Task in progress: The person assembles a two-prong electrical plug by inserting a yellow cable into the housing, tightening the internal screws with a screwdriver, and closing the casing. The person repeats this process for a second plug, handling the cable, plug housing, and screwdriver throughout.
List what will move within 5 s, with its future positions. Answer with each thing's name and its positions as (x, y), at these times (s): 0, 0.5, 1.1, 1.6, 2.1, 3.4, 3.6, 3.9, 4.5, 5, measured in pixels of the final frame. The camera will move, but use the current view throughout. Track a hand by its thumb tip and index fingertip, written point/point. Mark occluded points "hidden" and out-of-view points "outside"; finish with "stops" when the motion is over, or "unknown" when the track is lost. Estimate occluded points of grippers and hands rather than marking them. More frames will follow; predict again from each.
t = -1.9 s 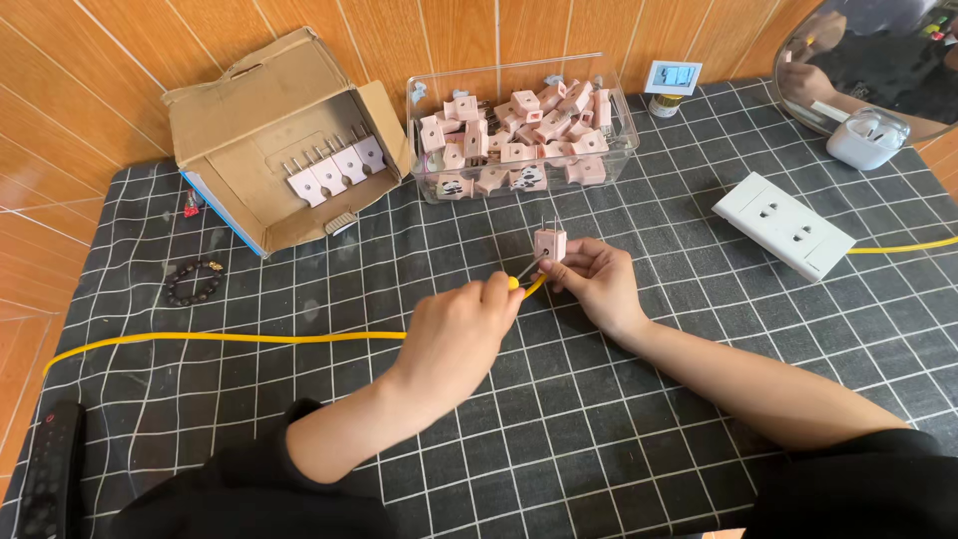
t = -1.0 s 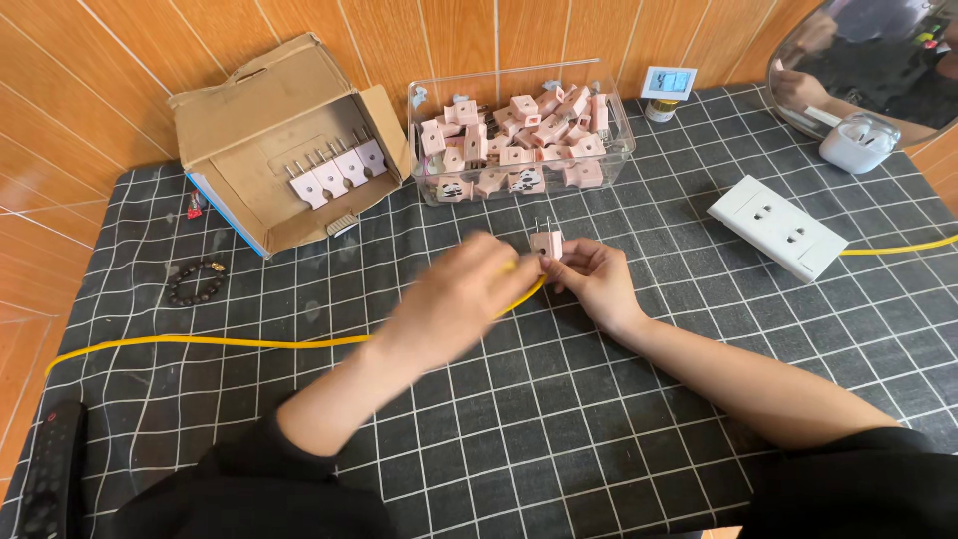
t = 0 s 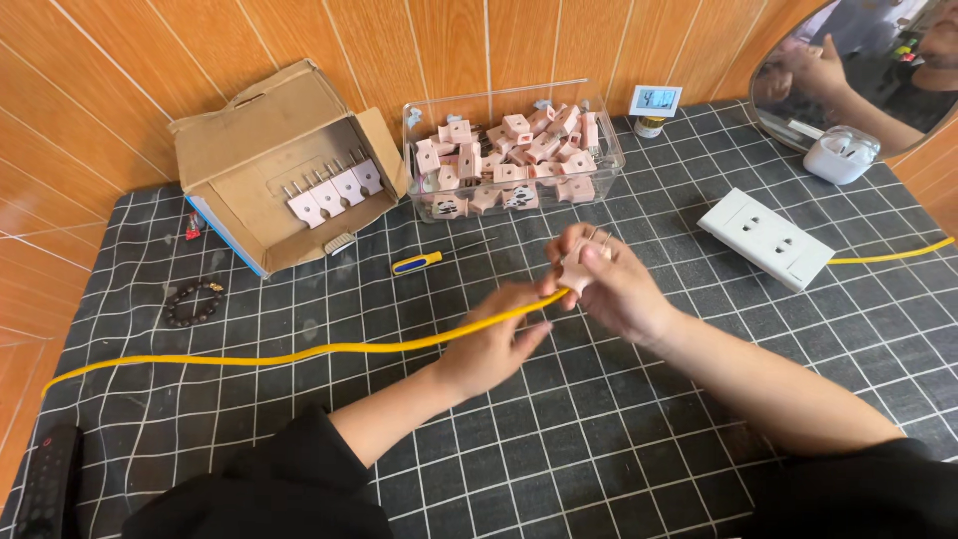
pink two-prong plug: (578, 268) (555, 318) (519, 300) (523, 308) (529, 294) (524, 311) stops
yellow plug cable: (299, 356) (294, 401) (275, 352) (278, 360) (285, 356) stops
white corded power socket: (765, 238) (765, 238) (759, 245) (549, 306) (552, 309) (551, 315) stops
left hand: (550, 324)/(554, 288) (552, 340)/(566, 335) (512, 301)/(511, 285) (533, 324)/(529, 286) (542, 305)/(536, 278) (535, 349)/(522, 278) (524, 357)/(504, 272) (526, 359)/(515, 282) stops
right hand: (583, 245)/(561, 245) (538, 269)/(520, 319) (735, 274)/(754, 232) (554, 343)/(523, 264) (549, 347)/(522, 248) (548, 353)/(547, 276) (550, 354)/(550, 269) stops

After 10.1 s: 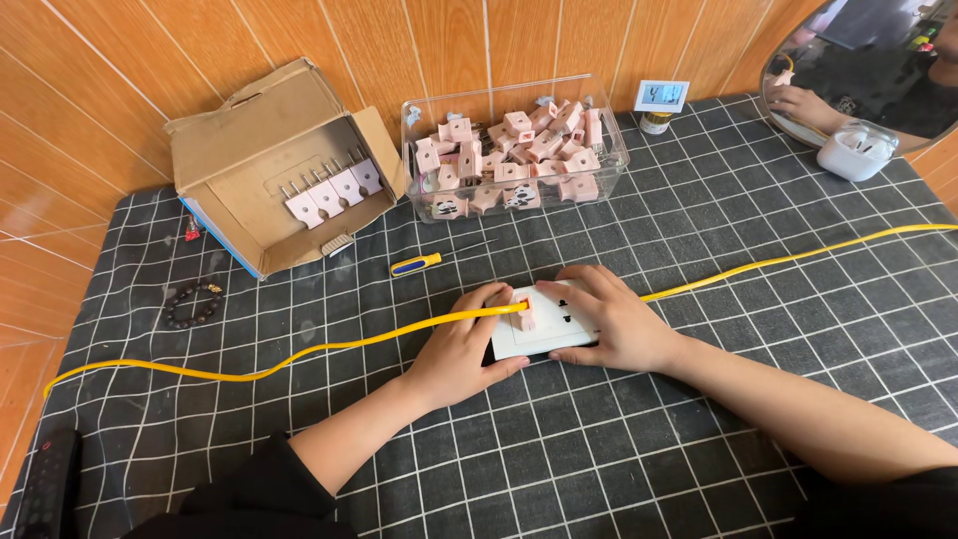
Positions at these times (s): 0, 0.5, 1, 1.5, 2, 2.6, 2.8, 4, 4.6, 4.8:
pink two-prong plug: (524, 314) (524, 314) (524, 314) (524, 314) (524, 314) (520, 313) (527, 310) (567, 303) stops
yellow plug cable: (283, 364) (283, 364) (283, 364) (283, 364) (283, 364) (279, 371) (280, 359) (304, 375) stops
right hand: (548, 358)/(542, 287) (549, 359)/(543, 284) (550, 360)/(542, 285) (548, 359)/(541, 286) (550, 358)/(541, 284) (514, 339)/(512, 298) (515, 326)/(512, 300) (554, 350)/(554, 272) (553, 350)/(550, 275) (556, 351)/(563, 256)

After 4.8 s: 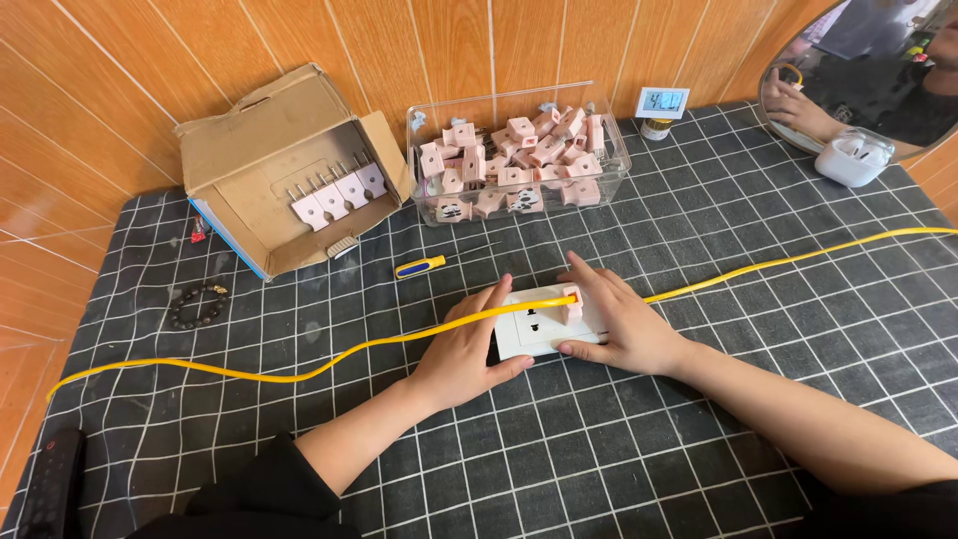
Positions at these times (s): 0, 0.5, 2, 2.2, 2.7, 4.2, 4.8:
pink two-prong plug: (572, 304) (572, 304) (572, 304) (572, 304) (572, 304) (572, 304) (547, 363)
yellow plug cable: (311, 373) (311, 373) (311, 373) (311, 373) (311, 373) (311, 373) (290, 414)
left hand: (530, 359)/(513, 277) (530, 360)/(521, 286) (527, 362)/(522, 294) (529, 360)/(515, 280) (528, 361)/(520, 284) (529, 359)/(517, 281) (549, 389)/(554, 342)
right hand: (561, 352)/(568, 257) (557, 349)/(553, 278) (555, 351)/(553, 285) (558, 350)/(556, 273) (556, 350)/(553, 285) (557, 351)/(558, 271) (538, 378)/(551, 310)

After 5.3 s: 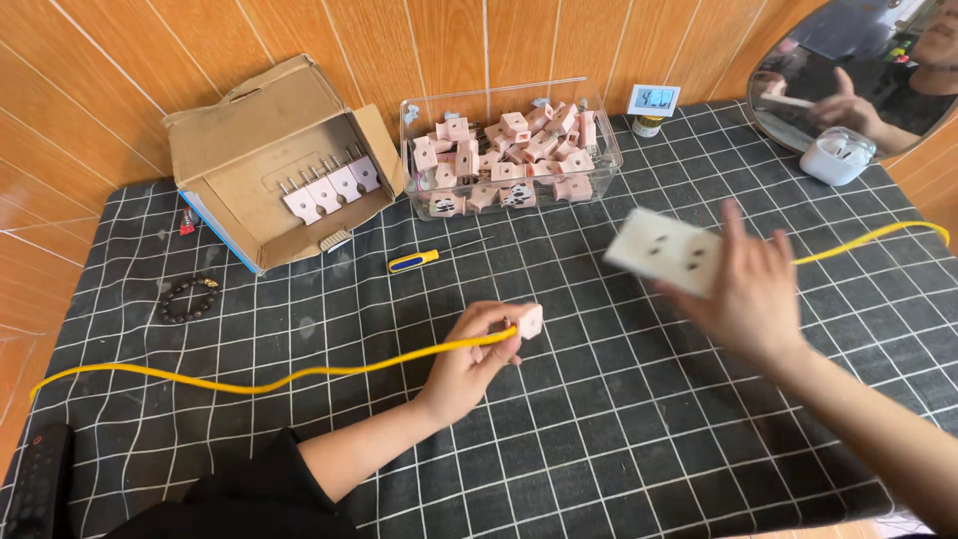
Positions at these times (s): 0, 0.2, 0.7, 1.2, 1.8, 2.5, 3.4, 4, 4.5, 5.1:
pink two-prong plug: (527, 320) (514, 310) (489, 286) (464, 281) (492, 336) (510, 344) (510, 317) (503, 318) (511, 313) (517, 309)
yellow plug cable: (277, 383) (264, 363) (247, 355) (237, 325) (254, 372) (256, 394) (263, 376) (263, 374) (266, 373) (272, 378)
yellow and blue screwdriver: (428, 256) (428, 256) (428, 256) (428, 256) (428, 256) (433, 257) (431, 340) (440, 351) (431, 341) (439, 337)
white corded power socket: (672, 252) (732, 244) stops
left hand: (517, 344)/(527, 315) (507, 328)/(514, 303) (461, 306)/(474, 286) (451, 290)/(453, 280) (488, 358)/(481, 346) (411, 278)/(426, 256) (419, 345)/(437, 333) (415, 357)/(449, 358) (427, 345)/(437, 333) (440, 344)/(448, 327)
right hand: (659, 292)/(730, 202) (715, 269)/(801, 201) (536, 341)/(534, 264) (478, 497)/(468, 492) (497, 319)/(495, 320) (518, 340)/(499, 319) (524, 306)/(495, 288) (514, 315)/(492, 292) (517, 321)/(506, 293) (521, 309)/(509, 287)

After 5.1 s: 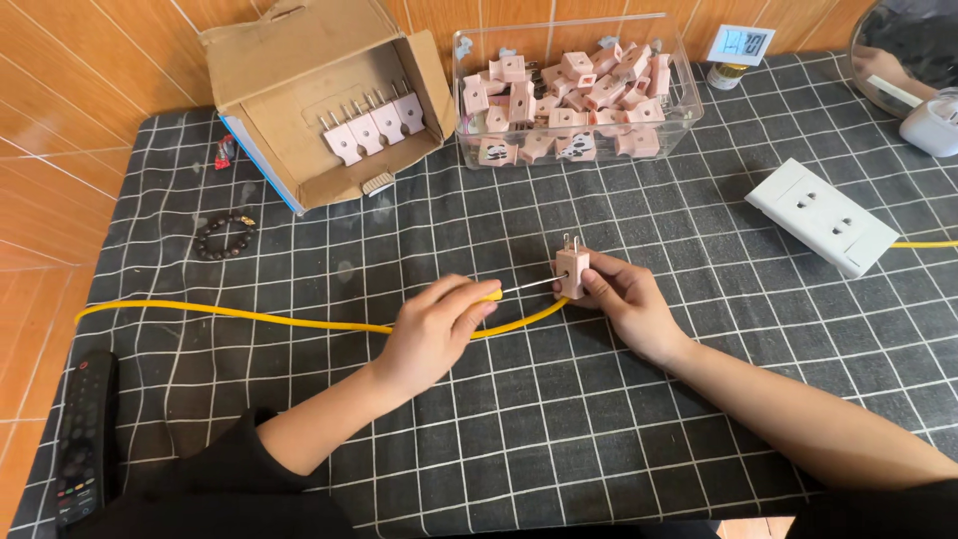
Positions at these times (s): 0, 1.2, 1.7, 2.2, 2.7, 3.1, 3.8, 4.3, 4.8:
left hand: (493, 303)/(503, 286) (494, 311)/(515, 300) (480, 295)/(489, 286) (488, 291)/(495, 288) (484, 291)/(494, 262) (482, 286)/(494, 268) (478, 277)/(489, 261) (486, 284)/(491, 264) (481, 284)/(493, 257)

